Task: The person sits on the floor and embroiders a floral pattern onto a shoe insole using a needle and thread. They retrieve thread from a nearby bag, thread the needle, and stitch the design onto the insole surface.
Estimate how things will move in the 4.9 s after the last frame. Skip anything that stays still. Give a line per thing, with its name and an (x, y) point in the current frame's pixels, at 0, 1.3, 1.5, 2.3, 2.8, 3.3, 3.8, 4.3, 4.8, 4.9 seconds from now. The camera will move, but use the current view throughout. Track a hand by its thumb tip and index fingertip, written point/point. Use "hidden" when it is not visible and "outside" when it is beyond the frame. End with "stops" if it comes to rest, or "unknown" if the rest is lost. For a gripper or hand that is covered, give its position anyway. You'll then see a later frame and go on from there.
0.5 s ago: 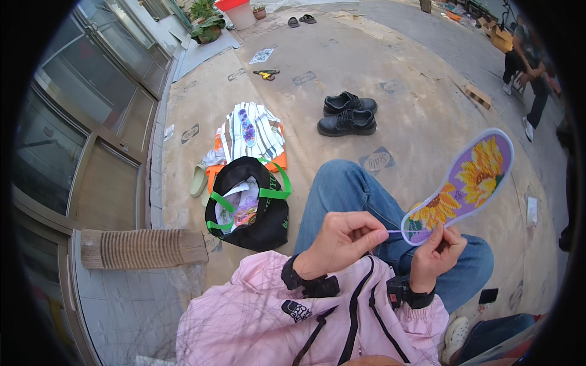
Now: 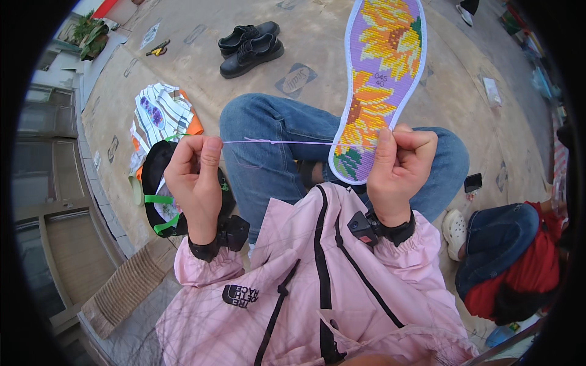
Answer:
purple insole with sunflower pattern: (380, 82) (240, 101) (180, 107) (284, 93) (258, 99) (296, 103) (296, 108) (283, 112) stops
needle with purple thread: (273, 142) (359, 142) (342, 134) (355, 145) (366, 155) hidden hidden hidden hidden hidden
left hand: (217, 139)/(217, 143) (249, 145)/(264, 127) (185, 144)/(198, 141) (302, 159)/(310, 134) (277, 156)/(290, 132) (313, 172)/(322, 148) (313, 176)/(323, 154) (302, 175)/(309, 151) (287, 170)/(307, 155) (287, 170)/(307, 155)
right hand: (379, 133)/(396, 139) (428, 124)/(436, 133) (464, 124)/(466, 136) (327, 138)/(334, 144) (350, 142)/(360, 147) (337, 144)/(343, 148) (335, 151)/(343, 154) (323, 155)/(329, 153) (328, 163)/(336, 158) (328, 163)/(336, 158)

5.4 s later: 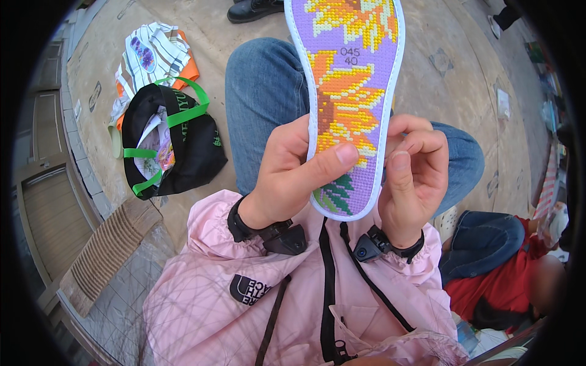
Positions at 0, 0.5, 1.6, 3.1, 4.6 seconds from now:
purple insole with sunflower pattern: (348, 72) (347, 74) (353, 78) (343, 89) (350, 83)
needle with purple thread: hidden (389, 160) hidden (338, 153) hidden
left hand: (346, 154)/(364, 131) (347, 162)/(361, 130) (354, 167)/(365, 132) (299, 131)/(323, 148) (328, 152)/(359, 124)
right hand: (397, 151)/(406, 143) (378, 168)/(397, 163) unknown

